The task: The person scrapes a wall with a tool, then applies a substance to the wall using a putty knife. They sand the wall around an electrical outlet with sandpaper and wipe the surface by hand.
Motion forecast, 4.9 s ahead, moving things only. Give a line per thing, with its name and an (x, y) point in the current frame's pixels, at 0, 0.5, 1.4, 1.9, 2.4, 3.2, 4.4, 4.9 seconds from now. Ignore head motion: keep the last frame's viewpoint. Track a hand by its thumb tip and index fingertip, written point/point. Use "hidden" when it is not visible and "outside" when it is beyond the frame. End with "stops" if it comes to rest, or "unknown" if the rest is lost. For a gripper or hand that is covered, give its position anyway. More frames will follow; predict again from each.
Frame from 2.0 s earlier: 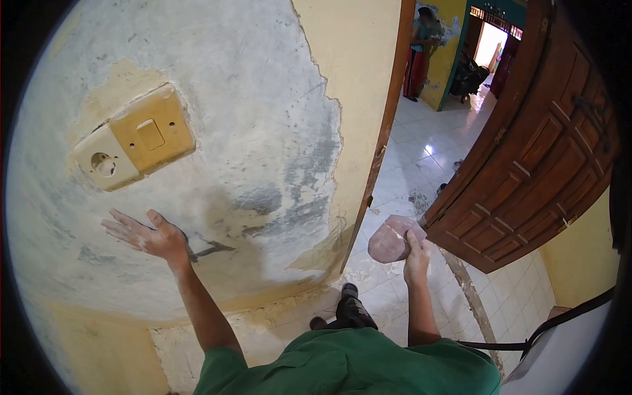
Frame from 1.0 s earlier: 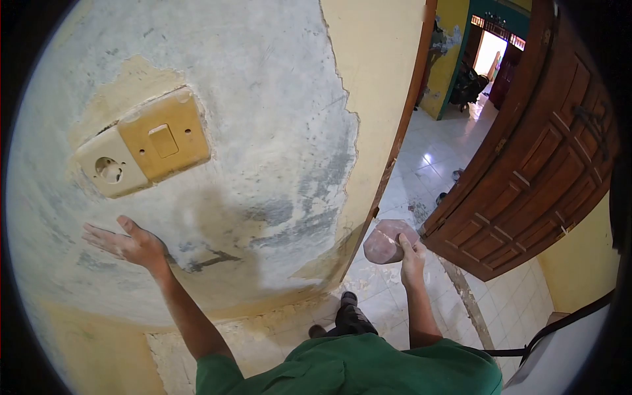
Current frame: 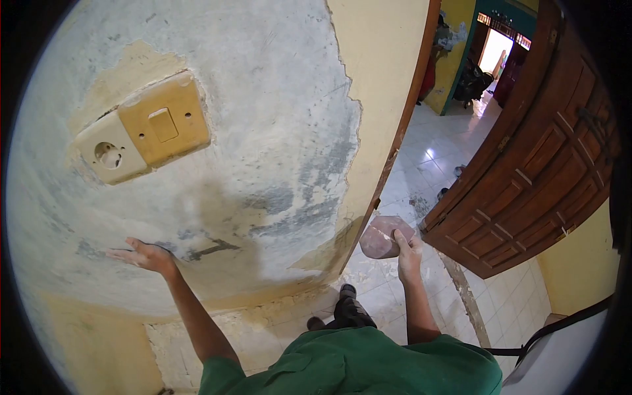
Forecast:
reddish-brown sandpaper sheet: (385, 237) (387, 239) (390, 237) (387, 233) (448, 210) hidden (368, 136) (372, 152)
right hand: (398, 231)/(392, 231) (401, 233)/(395, 232) (401, 233)/(396, 231) (399, 229)/(394, 229) (431, 219)/(436, 207) unknown

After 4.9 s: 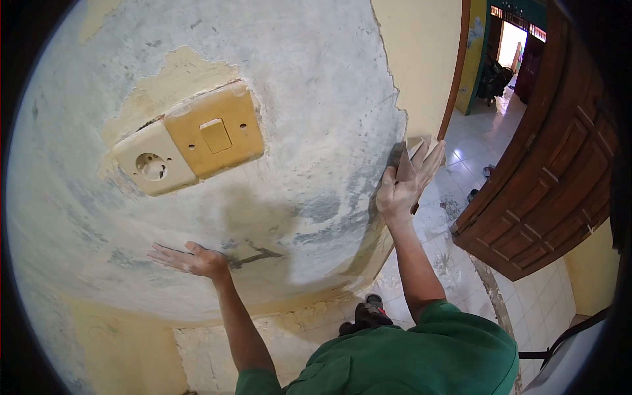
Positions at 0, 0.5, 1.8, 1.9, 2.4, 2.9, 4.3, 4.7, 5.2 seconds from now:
reddish-brown sandpaper sheet: (416, 159) (394, 179) (379, 192) (377, 186) (373, 176) (340, 185) (341, 171) (328, 166) (337, 167)
right hand: (385, 168)/(426, 141) (373, 190)/(402, 161) (363, 206)/(396, 166) (358, 198)/(392, 161) (349, 180)/(384, 152) (309, 188)/(352, 159) (318, 173)/(353, 145) (307, 177)/(344, 144) (315, 172)/(342, 140)

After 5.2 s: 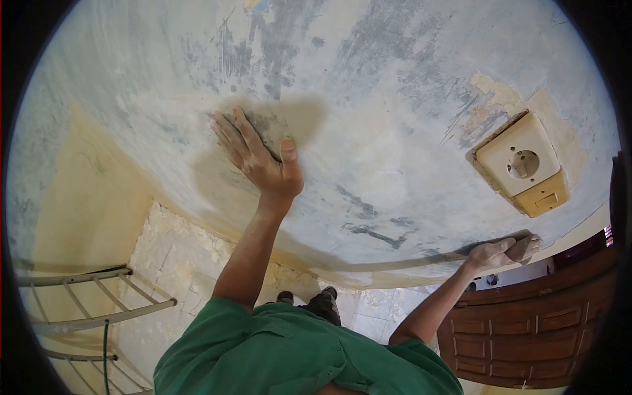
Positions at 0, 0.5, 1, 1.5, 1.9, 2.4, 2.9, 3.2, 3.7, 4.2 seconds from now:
reddish-brown sandpaper sheet: (522, 248) (522, 249) (482, 244) (454, 235) (497, 247) (486, 246) (488, 245) (531, 253) (494, 246) (494, 234)
left hand: (288, 141)/(233, 109) (291, 146)/(236, 115) (292, 160)/(241, 132) (291, 168)/(246, 147) (300, 178)/(254, 154) unknown
right hand: (511, 238)/(534, 237) (511, 242)/(532, 242) (469, 240)/(501, 238) (453, 227)/(491, 230) (491, 233)/(517, 242) (472, 226)/(507, 239) (473, 227)/(510, 236) (523, 241)/(542, 244) (470, 227)/(510, 234) (481, 221)/(516, 232)

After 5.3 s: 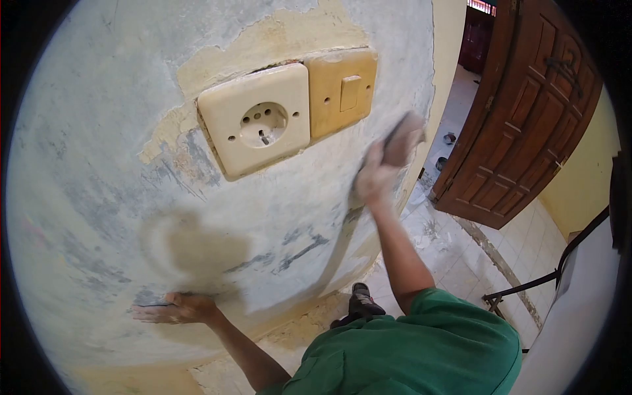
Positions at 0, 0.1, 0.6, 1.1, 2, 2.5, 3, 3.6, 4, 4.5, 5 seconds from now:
reddish-brown sandpaper sheet: (404, 139) (339, 192) (308, 202) (301, 218) (387, 158) (372, 158) (397, 135) (383, 164) (407, 145) (411, 141) (403, 151)
right hand: (363, 152)/(401, 124) (317, 198)/(351, 157) (294, 209)/(322, 169) (282, 232)/(295, 192) (357, 170)/(389, 135) (331, 168)/(358, 132) (366, 137)/(393, 115) (356, 158)/(389, 135) (375, 146)/(403, 126) (382, 139)/(410, 122) (376, 152)/(402, 134)

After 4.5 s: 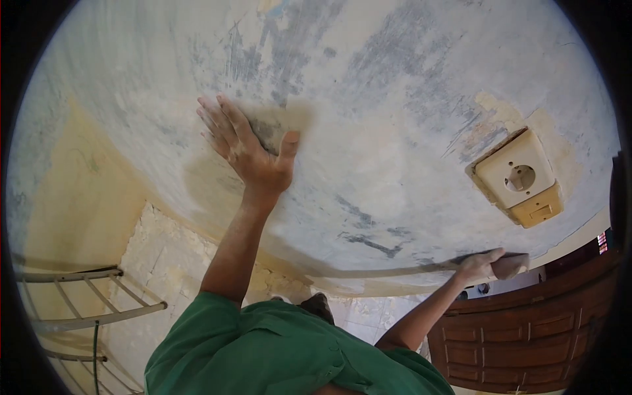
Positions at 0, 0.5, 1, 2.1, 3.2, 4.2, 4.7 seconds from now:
reddish-brown sandpaper sheet: (509, 266) (498, 265) (479, 265) (499, 268) (445, 250) (451, 251) (417, 252)
left hand: (301, 132)/(220, 96) (261, 133)/(217, 103) (256, 142)/(231, 109) (287, 145)/(237, 123) (279, 182)/(238, 159) (394, 198)/(363, 141) (295, 187)/(251, 158)
right hand: (501, 246)/(517, 255) (489, 248)/(507, 256) (472, 248)/(495, 252) (483, 246)/(506, 259) (438, 239)/(478, 241) (437, 235)/(477, 238) (400, 243)/(436, 235)

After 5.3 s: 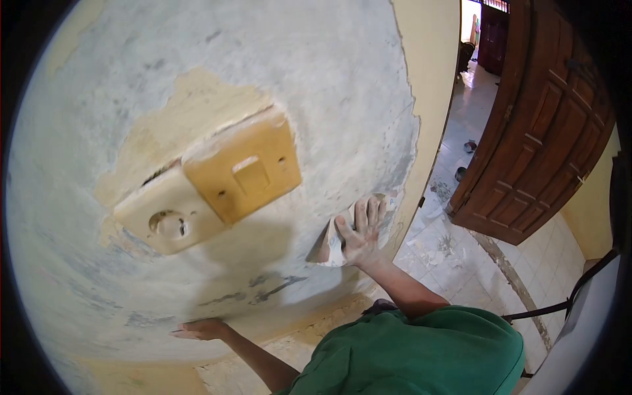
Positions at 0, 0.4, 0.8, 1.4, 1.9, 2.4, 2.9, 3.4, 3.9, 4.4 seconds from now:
reddish-brown sandpaper sheet: (348, 232) (419, 167) (430, 158) (434, 160) (438, 156) (387, 179) (398, 182) (384, 207) (376, 213) (386, 207)
left hand: (180, 324)/(170, 330) (209, 296)/(183, 309) (274, 280)/(233, 295) (268, 286)/(227, 298) (226, 293)/(187, 311) (163, 324)/(140, 335) (193, 322)/(143, 329) (151, 317)/(125, 321) (130, 327)/(113, 330) (146, 332)/(130, 334)
right hand: (332, 235)/(347, 203) (388, 173)/(425, 135) (400, 176)/(428, 137) (409, 170)/(436, 136) (415, 168)/(431, 145) (358, 178)/(385, 148) (369, 190)/(390, 174) (357, 207)/(390, 183) (337, 218)/(372, 189) (346, 216)/(381, 185)

